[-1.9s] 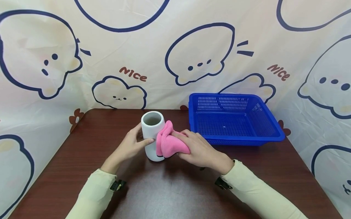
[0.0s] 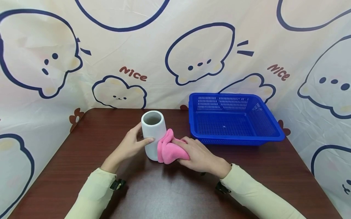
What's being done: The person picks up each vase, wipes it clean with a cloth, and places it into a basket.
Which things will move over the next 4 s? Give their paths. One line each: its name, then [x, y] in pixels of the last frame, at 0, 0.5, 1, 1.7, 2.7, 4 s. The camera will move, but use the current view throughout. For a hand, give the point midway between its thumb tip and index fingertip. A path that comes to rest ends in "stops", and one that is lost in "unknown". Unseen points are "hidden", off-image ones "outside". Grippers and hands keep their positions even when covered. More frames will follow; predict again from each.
pink cloth: [171, 149] [172, 152] [172, 156] [172, 159] [172, 162] [177, 160]
right hand: [171, 150] [172, 154] [172, 157] [173, 159] [174, 163] [177, 161]

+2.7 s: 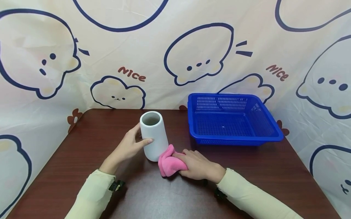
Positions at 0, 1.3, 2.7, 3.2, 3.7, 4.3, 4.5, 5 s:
pink cloth: [171, 162] [176, 161] [179, 152] [177, 146] [174, 140] [169, 137] stops
right hand: [173, 164] [177, 162] [180, 153] [176, 147] [174, 141] [169, 139] stops

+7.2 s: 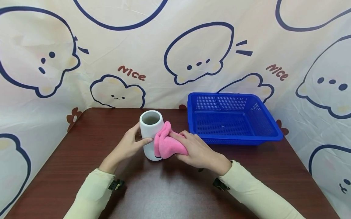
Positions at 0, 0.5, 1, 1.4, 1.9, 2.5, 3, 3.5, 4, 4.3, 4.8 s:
pink cloth: [168, 142] [169, 145] [169, 147] [169, 149] [170, 151] [170, 152] [170, 155] [171, 158] [171, 159] [171, 161] [171, 162]
right hand: [169, 144] [169, 146] [169, 148] [169, 150] [170, 152] [170, 153] [171, 156] [172, 159] [172, 160] stops

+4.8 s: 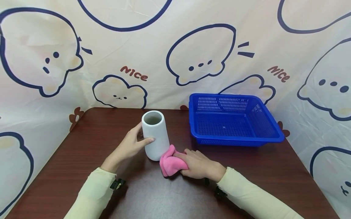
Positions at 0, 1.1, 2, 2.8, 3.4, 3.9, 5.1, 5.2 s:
pink cloth: [172, 162] [176, 163] [179, 158] [180, 149] [178, 141] [176, 137] [170, 137] [170, 137]
right hand: [174, 163] [176, 163] [179, 160] [179, 150] [178, 141] [176, 138] [170, 138] [170, 138]

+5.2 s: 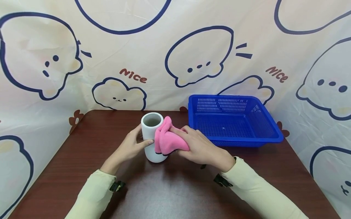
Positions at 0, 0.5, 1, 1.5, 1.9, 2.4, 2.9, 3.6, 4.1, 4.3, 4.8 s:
pink cloth: [169, 139] [169, 140] [169, 141] [169, 141] [169, 142] [169, 143] [170, 146] [171, 151] [172, 155] [172, 156] [172, 160]
right hand: [170, 139] [169, 140] [170, 142] [169, 142] [170, 143] [170, 144] [170, 147] [171, 152] [172, 155] [173, 157] [173, 160]

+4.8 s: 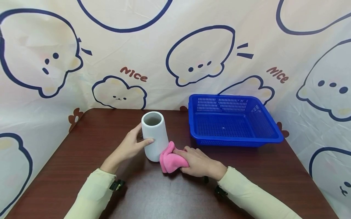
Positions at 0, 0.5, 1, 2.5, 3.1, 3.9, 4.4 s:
pink cloth: [172, 159] [172, 161] [172, 162] [177, 158] [176, 153] [174, 137] [170, 137]
right hand: [173, 159] [174, 162] [174, 163] [178, 161] [176, 154] [175, 138] [170, 139]

